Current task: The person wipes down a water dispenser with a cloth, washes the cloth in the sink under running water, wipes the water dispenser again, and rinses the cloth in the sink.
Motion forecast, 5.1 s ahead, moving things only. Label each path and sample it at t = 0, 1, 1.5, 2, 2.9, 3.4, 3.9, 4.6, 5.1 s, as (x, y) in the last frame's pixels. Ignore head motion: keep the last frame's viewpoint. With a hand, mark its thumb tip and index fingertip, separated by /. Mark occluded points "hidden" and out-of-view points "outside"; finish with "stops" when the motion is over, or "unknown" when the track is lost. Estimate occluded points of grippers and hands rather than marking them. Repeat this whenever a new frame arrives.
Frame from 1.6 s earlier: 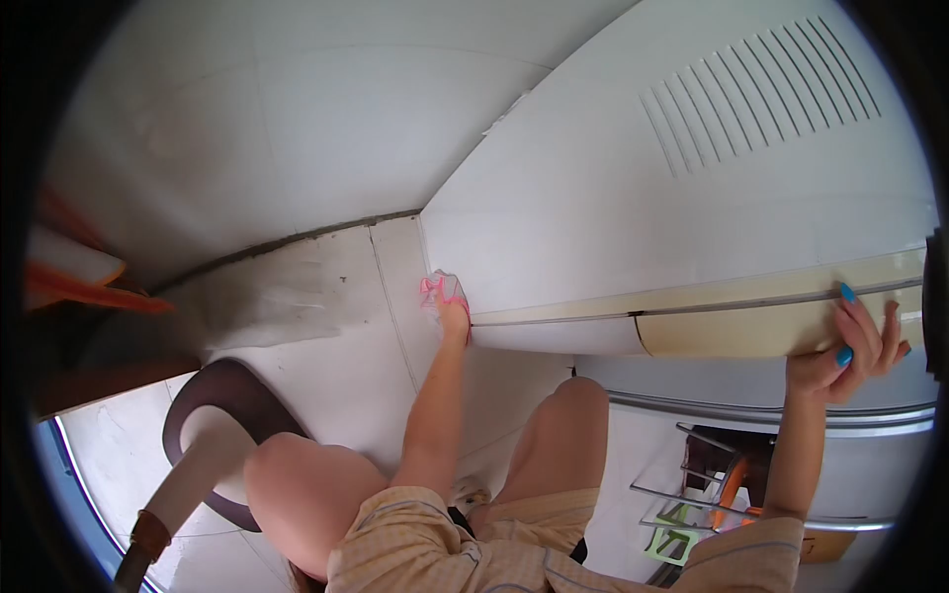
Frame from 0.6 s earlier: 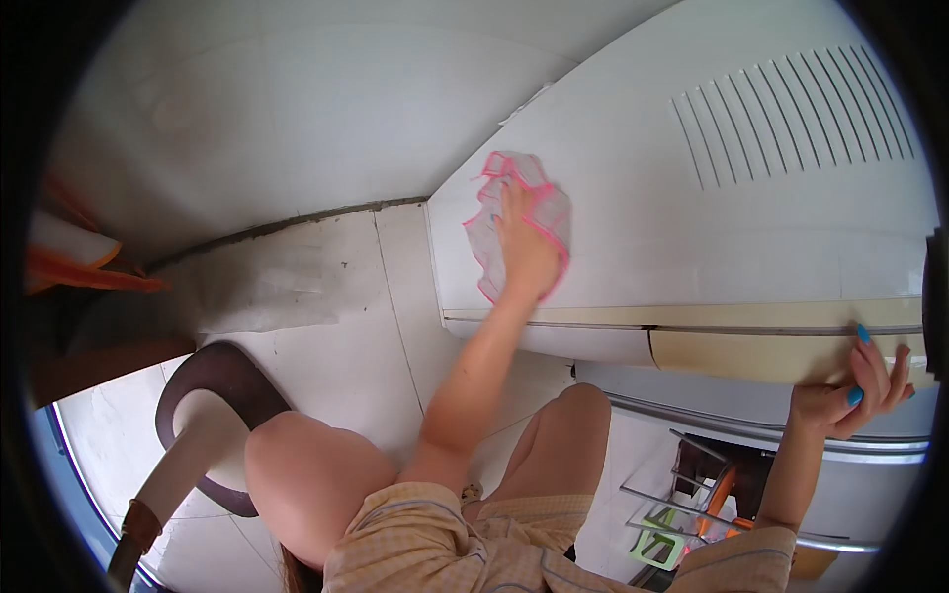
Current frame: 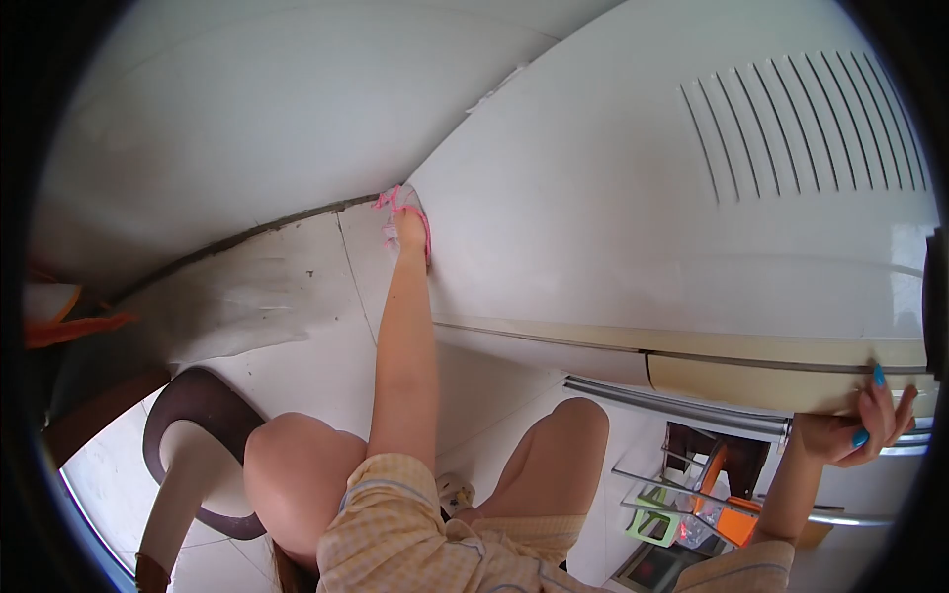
pink-edged cleaning cloth: (405, 215) (536, 251) (486, 282) (532, 292) (423, 315) (530, 328) (457, 252) (429, 284) (664, 352)
left hand: (411, 208)/(409, 202) (589, 276)/(539, 230) (537, 264)/(495, 212) (638, 302)/(599, 211) (424, 295)/(412, 295) (633, 347)/(585, 265) (481, 228)/(453, 194) (422, 264)/(415, 252) (737, 354)/(714, 255)
right hand: (855, 438)/(861, 398) (855, 428)/(859, 389) (859, 429)/(861, 384) (857, 426)/(862, 382) (858, 427)/(869, 397) (863, 425)/(876, 387) (851, 421)/(877, 407) (830, 379)/(874, 401) (848, 427)/(845, 395)

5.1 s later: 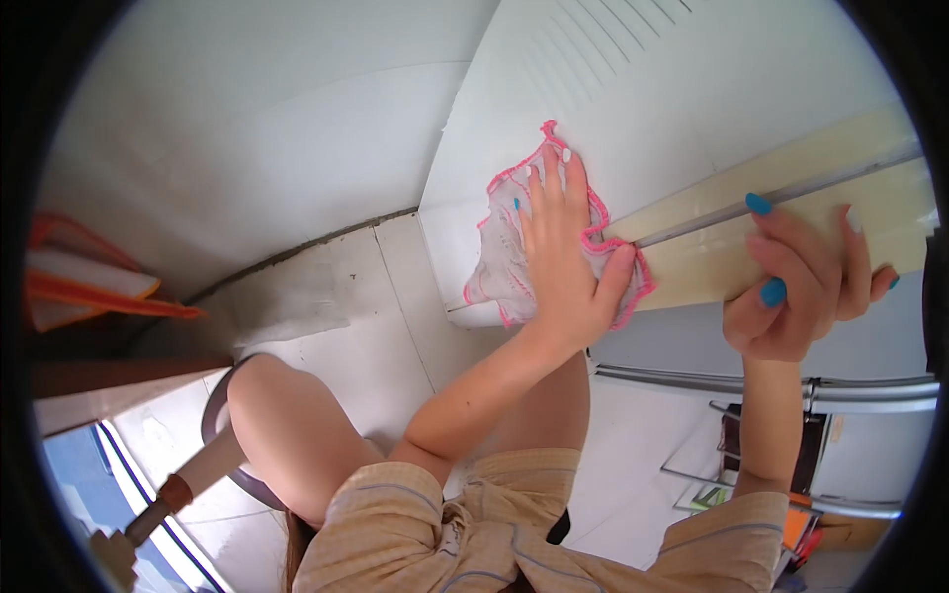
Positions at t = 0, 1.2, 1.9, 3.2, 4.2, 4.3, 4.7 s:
pink-edged cleaning cloth: (534, 245) (606, 289) hidden (930, 317) hidden (904, 224) (898, 249)
left hand: (624, 243)/(558, 161) (683, 296)/(624, 201) unknown
right hand: (771, 278)/(750, 242) (834, 350)/(866, 310) (806, 283)/(860, 251) (830, 444)/(902, 411) unknown

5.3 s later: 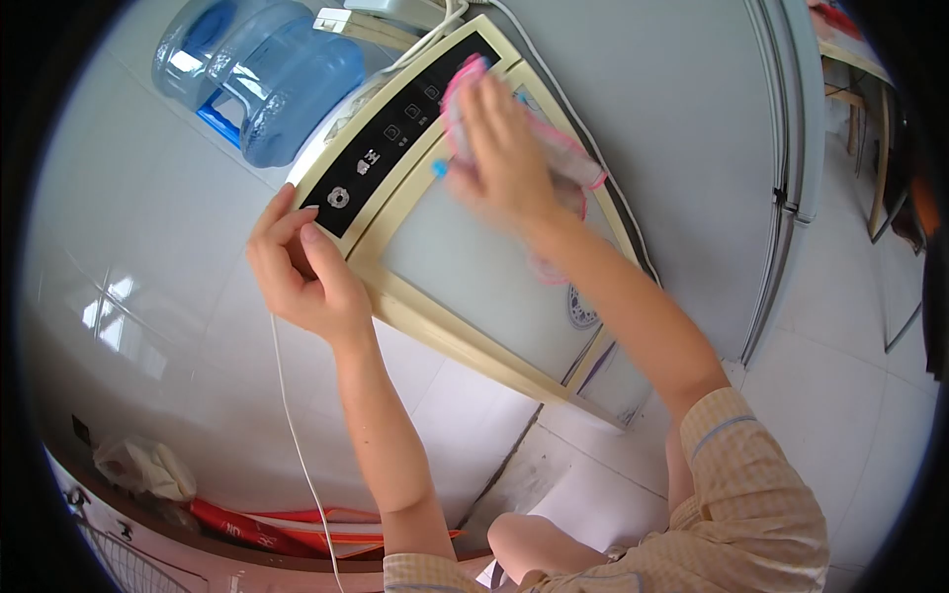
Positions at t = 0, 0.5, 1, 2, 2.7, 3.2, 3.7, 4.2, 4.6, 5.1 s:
pink-edged cleaning cloth: (526, 156) (520, 195) (596, 229) (593, 244) (587, 247) (616, 277) (580, 326) (579, 375) (642, 306) (642, 376)
left hand: (303, 226)/(315, 214) (305, 226)/(325, 213) (298, 233)/(328, 224) (308, 228)/(340, 222) (298, 229)/(322, 208) (301, 236)/(322, 213) (294, 234)/(319, 226) (271, 233)/(273, 200) (256, 235)/(255, 228) (562, 357)/(567, 334)
right hand: (445, 168)/(465, 93) (429, 186)/(441, 101) (581, 225)/(593, 180) (557, 240)/(568, 196) (558, 239)/(578, 190) (576, 271)/(599, 233) (533, 336)/(541, 289) (555, 394)/(566, 357) (622, 290)/(648, 262) (655, 344)/(668, 342)

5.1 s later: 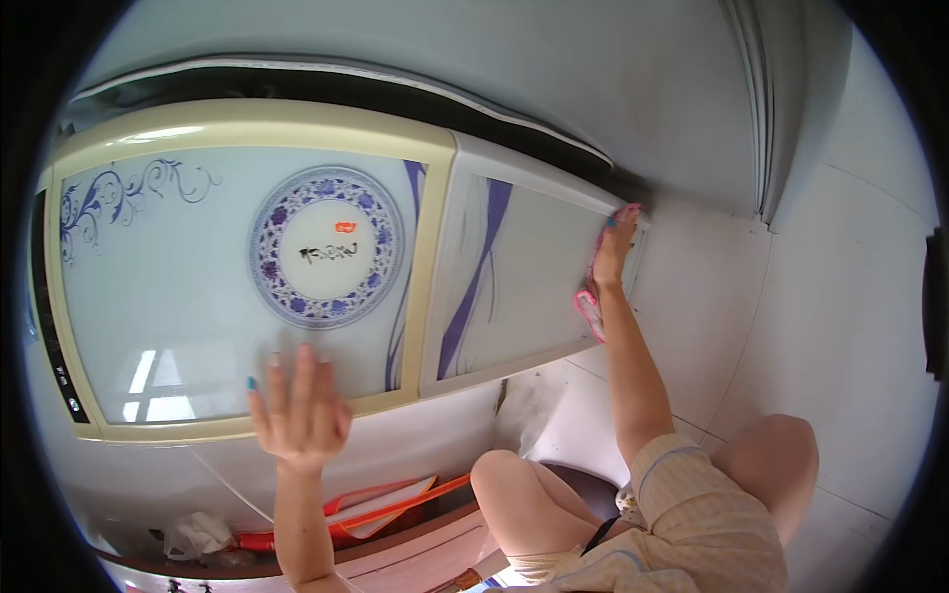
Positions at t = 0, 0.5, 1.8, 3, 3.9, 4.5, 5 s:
pink-edged cleaning cloth: (602, 274) (485, 280) (525, 301) (565, 347) (587, 338) (443, 376) hidden
left hand: (310, 399)/(305, 361) (315, 393)/(312, 360) (312, 391)/(313, 363) (308, 388)/(309, 364) (306, 397)/(304, 372) (321, 422)/(317, 405) unknown
right hand: (606, 223)/(633, 209) (406, 300)/(433, 224) (467, 315)/(508, 259) (555, 349)/(586, 331) (597, 330)/(609, 311) (453, 404)/(447, 355) unknown

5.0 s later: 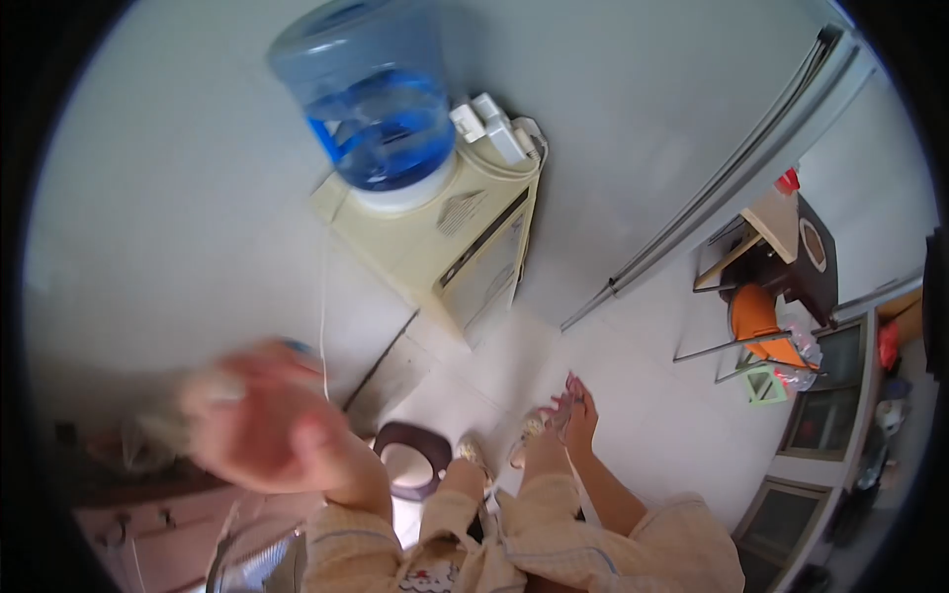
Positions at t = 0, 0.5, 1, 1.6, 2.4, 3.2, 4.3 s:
pink-edged cleaning cloth: (555, 411) (587, 396) (513, 544) outside outside outside outside
right hand: (577, 398)/(575, 375) (591, 380)/(571, 361) (498, 538)/(468, 539) outside outside outside outside

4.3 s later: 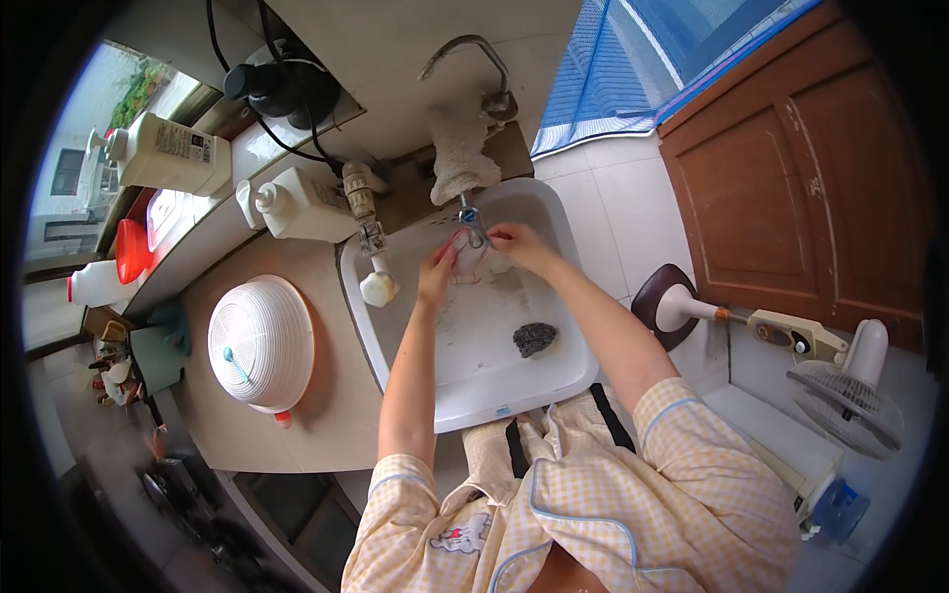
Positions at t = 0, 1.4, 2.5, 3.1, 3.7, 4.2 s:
left hand: (453, 247)/(459, 243) (467, 234)/(475, 233) (506, 261)/(501, 231) (498, 274)/(493, 270) (489, 263)/(487, 255) (483, 267)/(475, 243)
right hand: (491, 243)/(486, 236) (484, 231)/(474, 242) (488, 258)/(489, 246) (492, 258)/(480, 242) (498, 273)/(493, 267) (482, 264)/(476, 237)

